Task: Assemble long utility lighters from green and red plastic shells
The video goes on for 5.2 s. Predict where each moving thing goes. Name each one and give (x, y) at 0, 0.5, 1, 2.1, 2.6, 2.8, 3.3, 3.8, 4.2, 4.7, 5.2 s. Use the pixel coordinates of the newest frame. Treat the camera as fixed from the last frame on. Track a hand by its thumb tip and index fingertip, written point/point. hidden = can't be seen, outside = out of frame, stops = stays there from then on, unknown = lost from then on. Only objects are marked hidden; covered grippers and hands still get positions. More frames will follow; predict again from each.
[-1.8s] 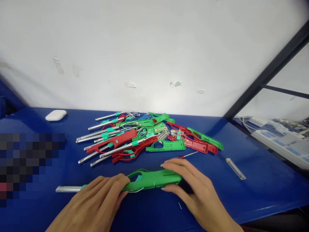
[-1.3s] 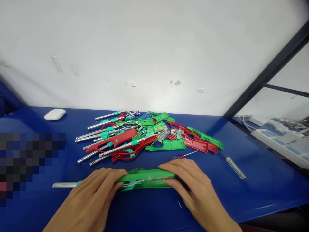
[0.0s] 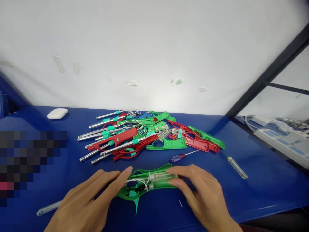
green plastic shell half: (149, 172) (148, 172) (145, 173) (141, 165) (141, 167) stops
green plastic shell half: (147, 189) (147, 191) (146, 184) (147, 181) stops
metal lighter tube with wires: (80, 197) (79, 200) (73, 200) (70, 199) (70, 200) (70, 200) (71, 199) (71, 199) (73, 199) stops
clear fuel tank: (163, 177) (161, 183) (181, 167) (199, 162) (199, 162) (199, 161) (196, 161) (196, 166) (199, 169) hidden hidden
left hand: (102, 190)/(127, 173) (102, 192)/(122, 181) (97, 186)/(118, 175) (91, 187)/(111, 172) (93, 186)/(113, 173) (93, 187)/(112, 174) (95, 185)/(114, 173) (96, 186)/(115, 173) (98, 184)/(116, 174) (102, 185)/(117, 174) (102, 185)/(117, 174)
right hand: (172, 179)/(169, 176) (165, 185)/(161, 169) (190, 169)/(182, 163) (191, 158)/(185, 159) (191, 159)/(189, 170) (192, 158)/(187, 161) (196, 158)/(185, 160) (183, 161)/(192, 178) (188, 159)/(195, 179) (189, 160)/(186, 169) (189, 160)/(188, 172)

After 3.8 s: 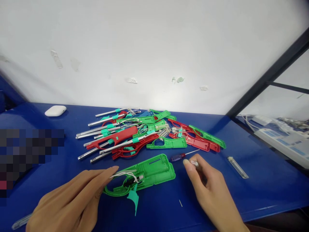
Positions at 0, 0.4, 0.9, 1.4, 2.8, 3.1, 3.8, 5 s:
green plastic shell half: (141, 166) (142, 167) (142, 166) (142, 166) (143, 170) (147, 177) (164, 159) (162, 161)
metal lighter tube with wires: (69, 199) (70, 199) (70, 198) (70, 197) (70, 197) (75, 198) (55, 197) (58, 199)
clear fuel tank: (197, 166) (200, 169) hidden hidden (201, 171) (199, 169) stops
left hand: (94, 185)/(114, 173) (97, 183)/(116, 173) (100, 185)/(117, 173) (101, 184)/(117, 173) (103, 183)/(118, 175) (104, 189)/(121, 180) (90, 179)/(98, 167) (111, 176)/(117, 158)
right hand: (184, 161)/(193, 178) (189, 159)/(195, 179) (190, 159)/(186, 168) (190, 159)/(188, 171) (188, 160)/(189, 151) (165, 197)/(164, 163) (181, 167)/(177, 153) (177, 194)/(192, 214)

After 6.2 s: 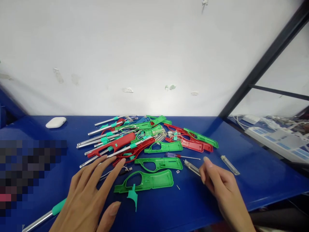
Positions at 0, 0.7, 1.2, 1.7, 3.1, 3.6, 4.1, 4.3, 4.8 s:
metal lighter tube with wires: (62, 206) (62, 206) (62, 206) (62, 206) hidden hidden (77, 199) stops
clear fuel tank: (193, 169) (193, 169) (193, 169) (193, 169) (193, 169) (193, 169) (188, 170) (185, 175) (185, 175)
teal plastic trigger: (133, 196) (133, 196) (133, 196) (133, 196) (133, 196) (133, 196) (133, 196) (133, 196) (157, 193)
left hand: (114, 198)/(122, 166) outside/(117, 165) (116, 195)/(122, 175) (118, 199)/(125, 186) unknown
right hand: (203, 161)/(206, 186) (207, 157)/(207, 181) (206, 161)/(204, 183) (199, 162)/(198, 182) (196, 164)/(195, 184) (195, 164)/(194, 184) (186, 173)/(187, 182) (171, 185)/(175, 189) (157, 195)/(163, 204)

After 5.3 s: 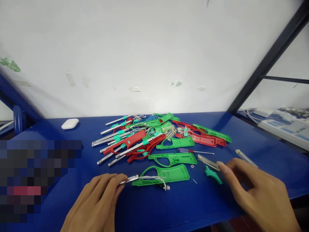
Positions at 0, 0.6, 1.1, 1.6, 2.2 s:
right hand: (214, 167)/(226, 179) (164, 192)/(157, 172) (166, 191)/(159, 177) (180, 171)/(169, 162) (179, 165)/(170, 157)

